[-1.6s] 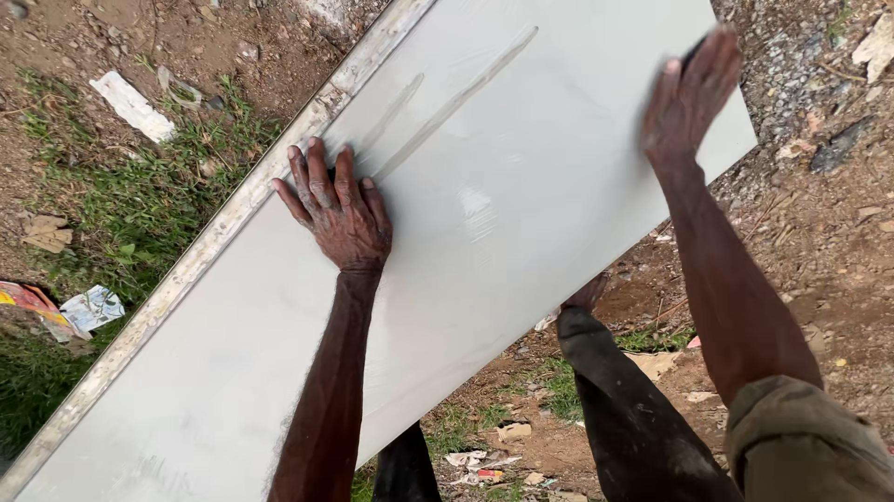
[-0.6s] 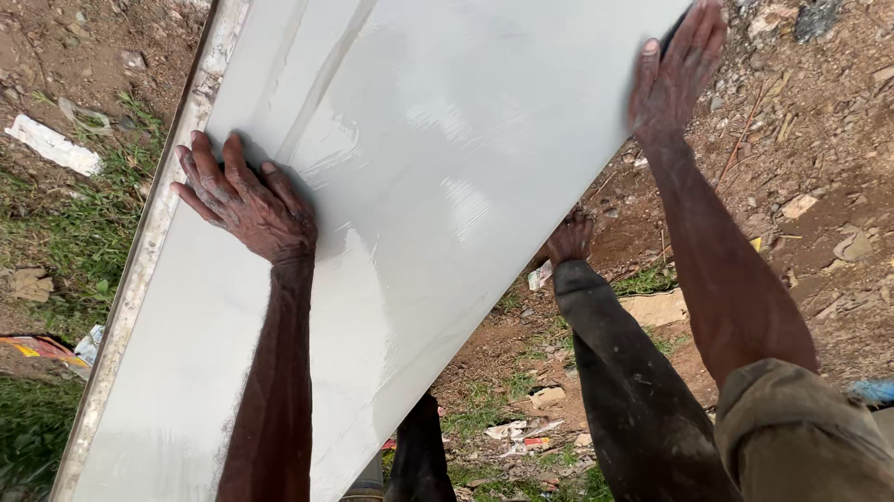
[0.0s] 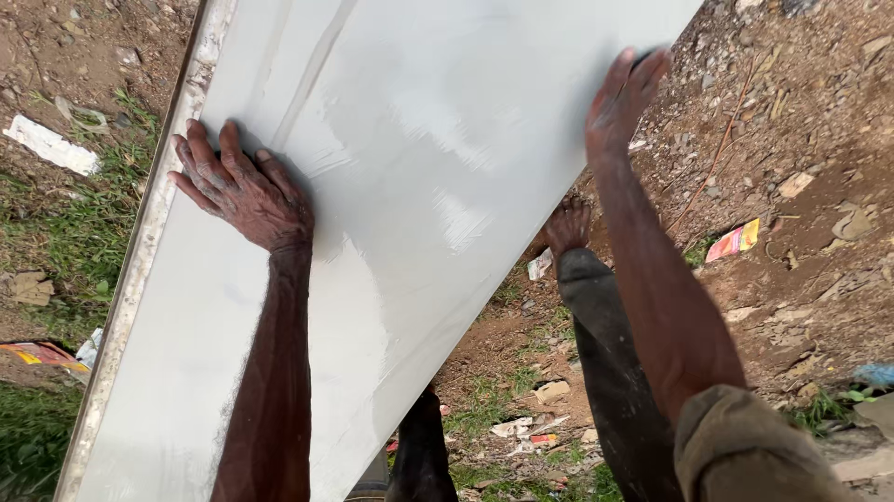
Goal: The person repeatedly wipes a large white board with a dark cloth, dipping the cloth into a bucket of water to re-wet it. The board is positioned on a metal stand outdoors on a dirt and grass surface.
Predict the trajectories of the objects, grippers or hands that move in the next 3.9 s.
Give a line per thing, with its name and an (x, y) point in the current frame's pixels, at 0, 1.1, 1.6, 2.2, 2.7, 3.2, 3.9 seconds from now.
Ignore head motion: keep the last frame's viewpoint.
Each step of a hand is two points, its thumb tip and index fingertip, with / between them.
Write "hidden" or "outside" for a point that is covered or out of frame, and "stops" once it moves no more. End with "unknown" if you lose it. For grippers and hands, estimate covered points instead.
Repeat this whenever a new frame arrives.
dark teal cloth: hidden hidden hidden (470, 440) (487, 473) (509, 465) hidden
dark gray sandpaper piece: (645, 63) (503, 249) (508, 230) (448, 308) (419, 346) (392, 382) (326, 438)
right hand: (619, 48)/(662, 11) (482, 241)/(532, 194) (491, 233)/(527, 195) (447, 333)/(459, 303) (466, 319)/(465, 282) (412, 382)/(388, 388) (373, 432)/(338, 447)

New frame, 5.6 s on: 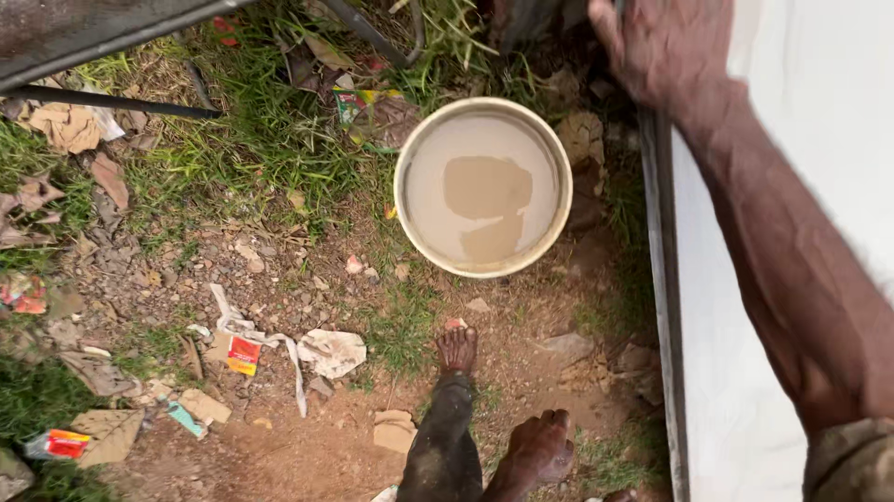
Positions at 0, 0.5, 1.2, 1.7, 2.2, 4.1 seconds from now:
dark teal cloth: hidden hidden (524, 380) (478, 236) (463, 236) hidden
dark gray sandpaper piece: hidden hidden (704, 293) (513, 228) (491, 223) hidden
left hand: (564, 443)/(556, 421) (570, 412)/(560, 385) (525, 365)/(522, 356) (492, 235)/(480, 225) (472, 222)/(473, 211) outside
right hand: (595, 50)/outside (639, 48)/outside (659, 317)/(682, 265) (509, 231)/(505, 215) (488, 211)/(488, 205) (520, 342)/(507, 324)

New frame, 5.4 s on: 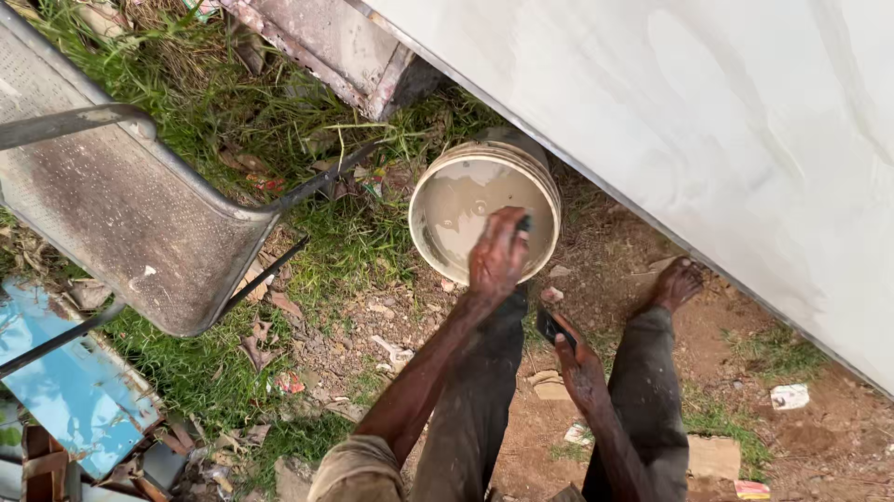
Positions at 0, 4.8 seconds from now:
dark gray sandpaper piece: (552, 328) (579, 368)
right hand: (560, 335)/(560, 320) (588, 374)/(586, 357)

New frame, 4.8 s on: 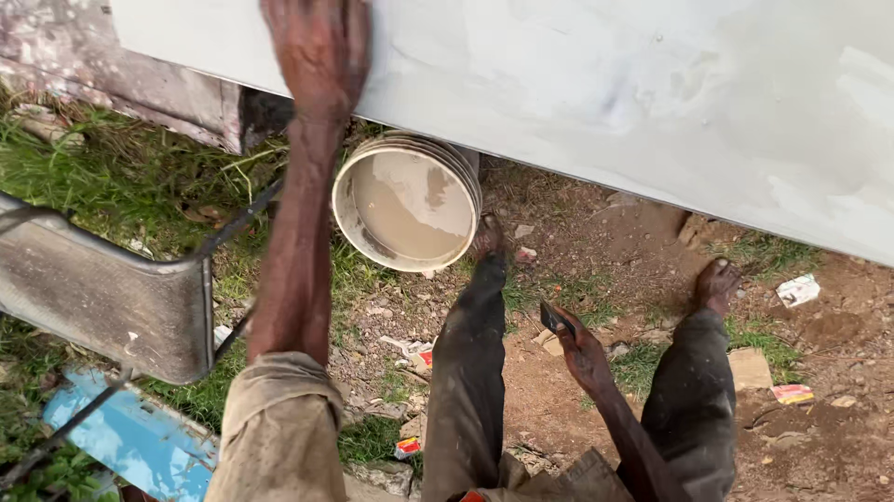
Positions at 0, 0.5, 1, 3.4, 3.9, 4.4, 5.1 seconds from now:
dark gray sandpaper piece: (555, 321) (588, 343) (591, 324) (599, 318) (601, 301) (603, 301) (628, 311)
right hand: (561, 325)/(561, 308) (592, 352)/(587, 334) (594, 333)/(593, 312) (623, 301)/(612, 290) (614, 302)/(602, 288) (620, 308)/(606, 293) (646, 322)/(629, 303)

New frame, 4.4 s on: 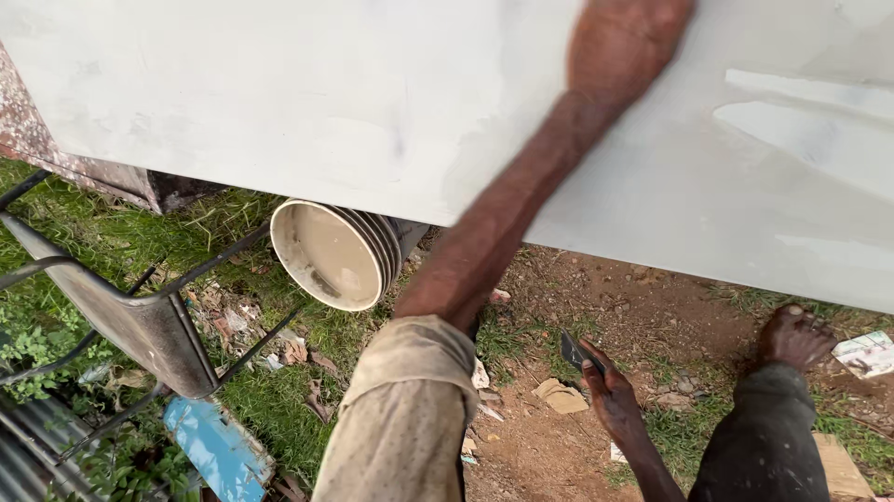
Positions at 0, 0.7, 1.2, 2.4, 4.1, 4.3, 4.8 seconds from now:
dark gray sandpaper piece: (577, 353) (589, 367) (609, 379) (622, 402) (637, 381) (644, 383) (667, 377)
left hand: outside (471, 94)/(469, 56) (598, 176)/(621, 145) (606, 307)/(618, 279) (877, 188)/outside (759, 187)/(814, 139) unknown
right hand: (591, 362)/(586, 344) (606, 381)/(596, 357) (622, 390)/(615, 363) (626, 405)/(635, 377) (651, 391)/(648, 374) (656, 392)/(653, 378) (682, 391)/(675, 377)

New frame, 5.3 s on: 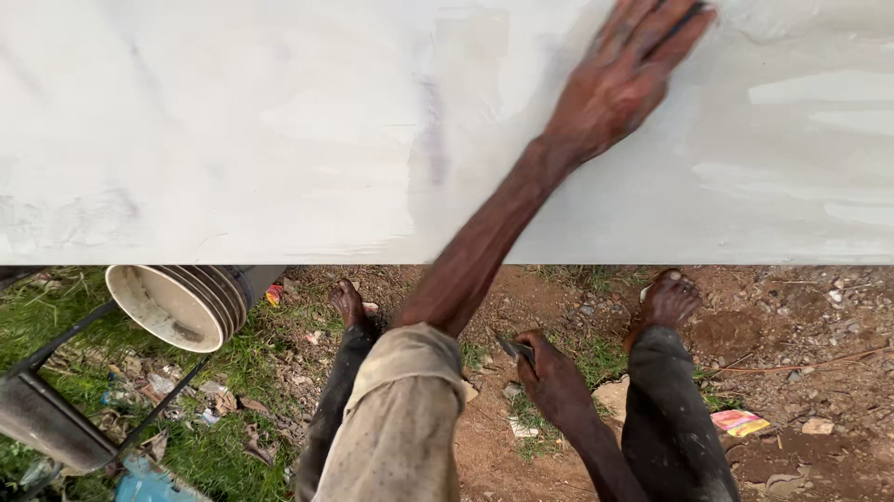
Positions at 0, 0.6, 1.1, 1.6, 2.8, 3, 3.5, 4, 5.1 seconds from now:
dark teal cloth: hidden hidden (388, 198) hidden (230, 275) (228, 295) (414, 110) (755, 127) hidden
dark gray sandpaper piece: (513, 347) (515, 374) (516, 399) hidden (499, 352) (503, 354) (570, 366) (595, 368) (642, 376)
right hand: (523, 359)/(525, 350) (529, 380)/(529, 359) (531, 414)/(527, 401) (528, 455)/(534, 432) (503, 359)/(499, 339) (505, 358)/(501, 340) (578, 381)/(571, 354) (607, 398)/(604, 363) (650, 411)/(650, 366)

